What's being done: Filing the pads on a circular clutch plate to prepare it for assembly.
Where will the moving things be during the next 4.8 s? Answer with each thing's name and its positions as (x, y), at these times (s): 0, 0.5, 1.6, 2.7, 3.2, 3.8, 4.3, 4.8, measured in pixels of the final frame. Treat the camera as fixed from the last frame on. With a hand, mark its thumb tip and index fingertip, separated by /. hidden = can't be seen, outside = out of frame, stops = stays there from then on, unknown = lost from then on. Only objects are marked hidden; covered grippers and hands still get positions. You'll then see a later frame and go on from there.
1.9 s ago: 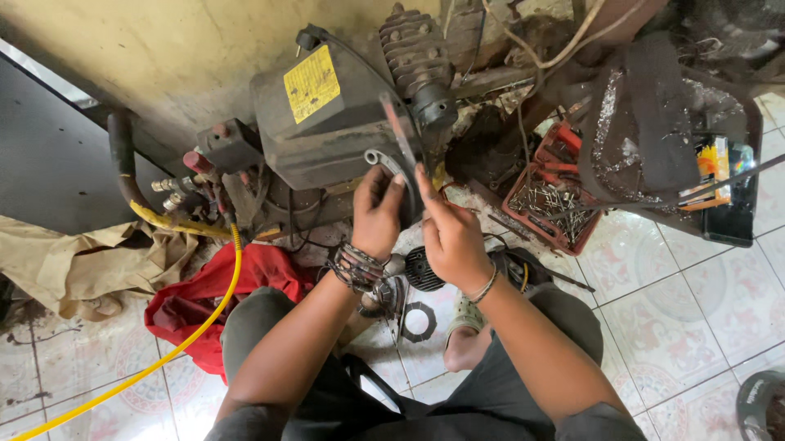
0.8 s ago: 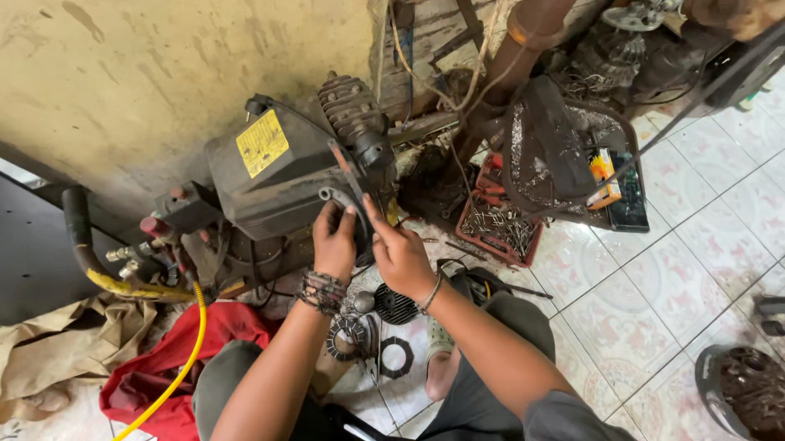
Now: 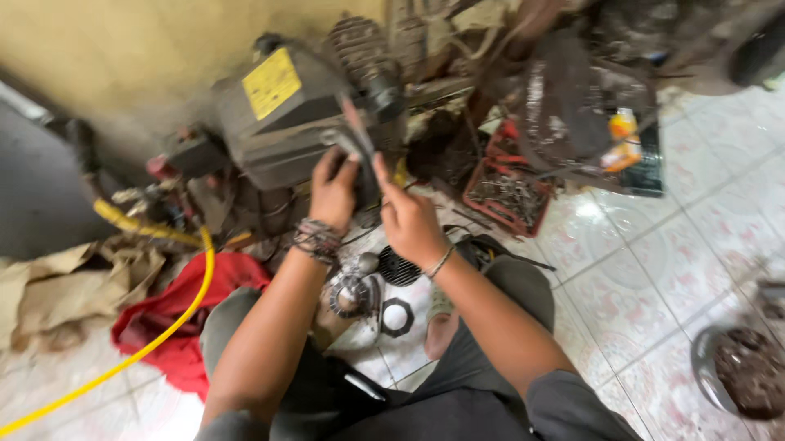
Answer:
curved grey metal clutch shoe: (361, 163) (333, 163) (346, 173) (337, 159) (325, 158) (335, 165) (307, 156) (305, 156)
hacksaw blade with orange paint: (369, 147) (405, 146) (352, 152) (351, 155) (340, 163) (343, 162) (329, 170) (329, 173)
left hand: (358, 154)/(355, 145) (318, 158)/(328, 148) (345, 185)/(341, 182) (331, 148)/(337, 146) (311, 145)/(316, 143) (322, 151)/(327, 146) (286, 145)/(292, 149) (282, 147)/(287, 149)
right hand: (392, 202)/(374, 160) (407, 165)/(407, 124) (378, 185)/(354, 155) (373, 192)/(353, 153) (370, 206)/(348, 171) (371, 204)/(347, 168) (364, 212)/(337, 178) (365, 216)/(337, 182)

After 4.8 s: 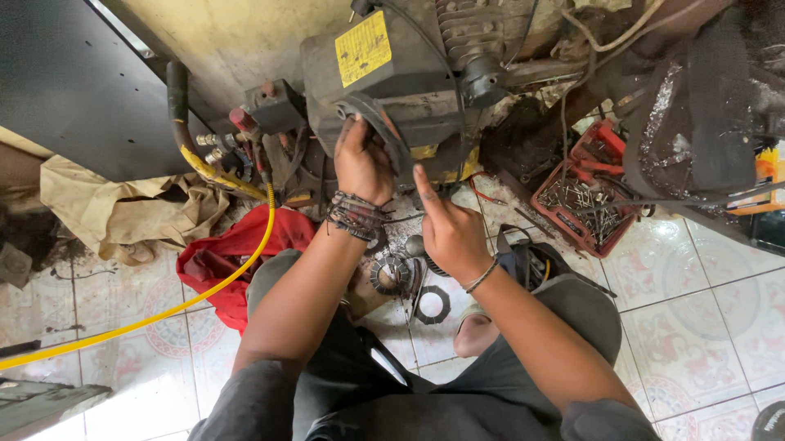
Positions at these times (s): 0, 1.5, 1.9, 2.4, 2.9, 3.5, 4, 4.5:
curved grey metal clutch shoe: (384, 130) (425, 147) (410, 138) (406, 141) (416, 147) (435, 154) stops
hacksaw blade with orange paint: (408, 156) (436, 140) (429, 144) (472, 148) (469, 148) (452, 147) (440, 139) (442, 137)
left hand: (363, 116)/(368, 119) (416, 142)/(422, 146) (403, 128)/(412, 120) (396, 134)/(409, 120) (406, 142)/(425, 125) (434, 145)/(442, 146) (425, 139)/(433, 139) (430, 143)/(438, 141)
right hand: (435, 208)/(415, 167) (457, 193)/(439, 149) (453, 198)/(434, 157) (478, 184)/(488, 142) (474, 185)/(484, 143) (457, 189)/(457, 146) (459, 196)/(447, 150) (459, 193)/(447, 145)

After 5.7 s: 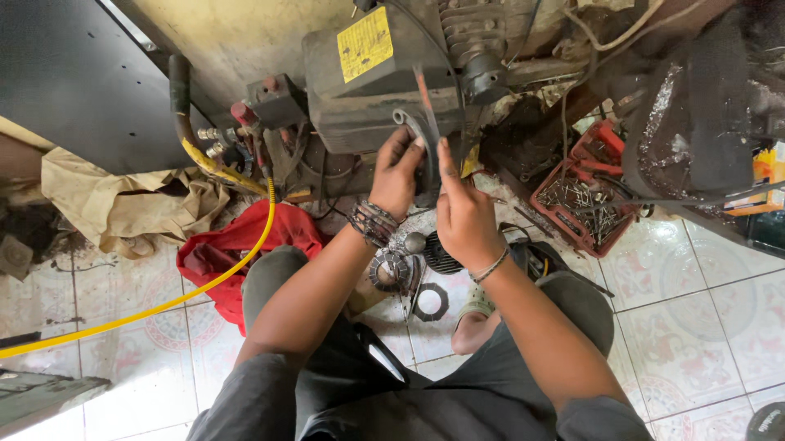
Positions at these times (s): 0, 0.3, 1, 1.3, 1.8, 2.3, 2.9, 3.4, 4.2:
curved grey metal clutch shoe: (426, 147) (422, 148) (427, 148) (428, 152) (419, 142) (432, 152) (413, 136) (426, 147) (421, 145)
left hand: (425, 134)/(432, 133) (422, 137)/(429, 136) (423, 142)/(430, 139) (426, 145)/(432, 146) (416, 133)/(424, 134) (433, 145)/(438, 144) (405, 128)/(415, 122) (424, 138)/(430, 137) (416, 136)/(425, 135)

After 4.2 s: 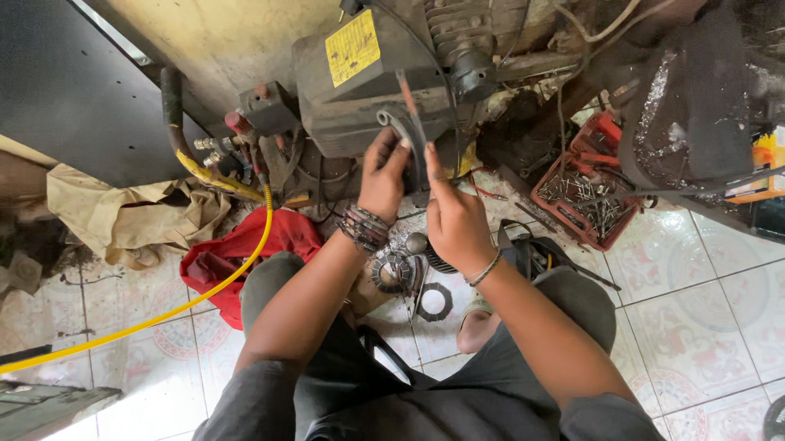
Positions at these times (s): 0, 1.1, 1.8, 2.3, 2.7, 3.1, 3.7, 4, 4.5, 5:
curved grey metal clutch shoe: (412, 146) (410, 144) (420, 151) (416, 161) (415, 152) (416, 154) (419, 161) (421, 160) (422, 155) (416, 146)
hacksaw blade with orange paint: (422, 138) (423, 143) (476, 135) (425, 141) (445, 149) (442, 155) (445, 154) (439, 155) (442, 150) (427, 140)
left hand: (407, 137)/(415, 136) (405, 137)/(412, 141) (424, 148)/(433, 150) (412, 172)/(404, 173) (415, 152)/(419, 158) (409, 137)/(424, 124) (401, 143)/(419, 133) (408, 149)/(422, 137) (410, 144)/(425, 131) (407, 131)/(417, 125)
right hand: (443, 194)/(427, 146) (443, 198)/(425, 151) (480, 168)/(490, 124) (455, 182)/(440, 143) (456, 178)/(452, 138) (449, 188)/(452, 143) (450, 189)/(455, 143) (449, 183)/(447, 136) (450, 185)/(446, 139) (446, 189)/(432, 148)

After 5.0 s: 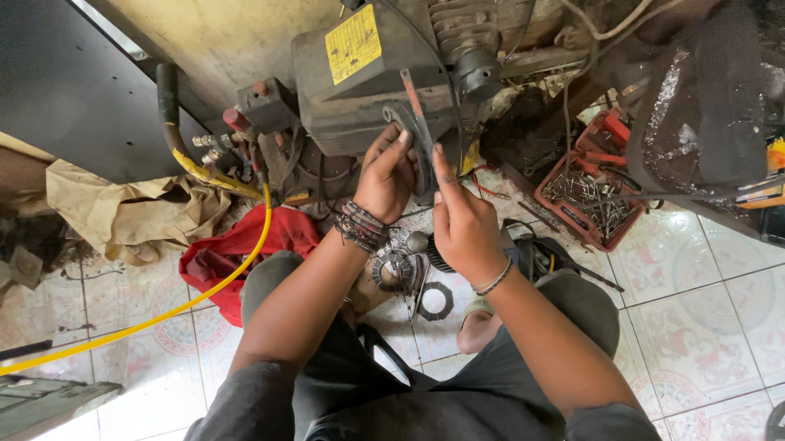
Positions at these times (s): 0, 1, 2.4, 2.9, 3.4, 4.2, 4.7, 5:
curved grey metal clutch shoe: (417, 147) (424, 154) (426, 153) (427, 153) (425, 159) (430, 158) (429, 157) (418, 150)
hacksaw blade with orange paint: (428, 142) (434, 133) (437, 135) (444, 146) (466, 160) (443, 151) (440, 139) (429, 143)
left hand: (407, 131)/(418, 125) (430, 146)/(436, 141) (433, 150)/(436, 148) (428, 143)/(434, 142) (410, 149)/(426, 143) (420, 147)/(437, 132) (425, 143)/(437, 136) (417, 139)/(427, 128)
right hand: (446, 192)/(432, 150) (453, 189)/(438, 143) (456, 190)/(440, 143) (457, 189)/(451, 142) (467, 184)/(481, 136) (457, 179)/(447, 137) (455, 187)/(448, 138) (450, 193)/(440, 144)

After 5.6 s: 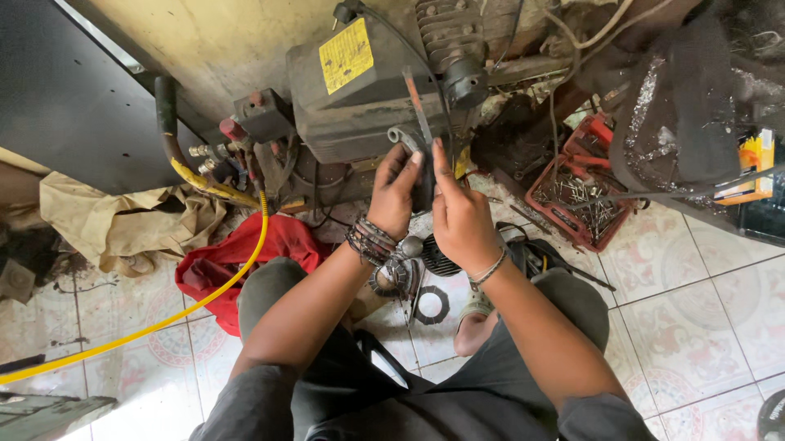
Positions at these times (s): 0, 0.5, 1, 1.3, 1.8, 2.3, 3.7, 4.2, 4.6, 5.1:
left hand: (418, 152)/(426, 148) (405, 147)/(413, 143) (409, 147)/(419, 145) (408, 151)/(418, 150) (406, 149)/(414, 146) (409, 155)/(416, 153) (413, 157)/(418, 151) (413, 159)/(419, 156) (403, 149)/(411, 143) (408, 153)/(414, 147)

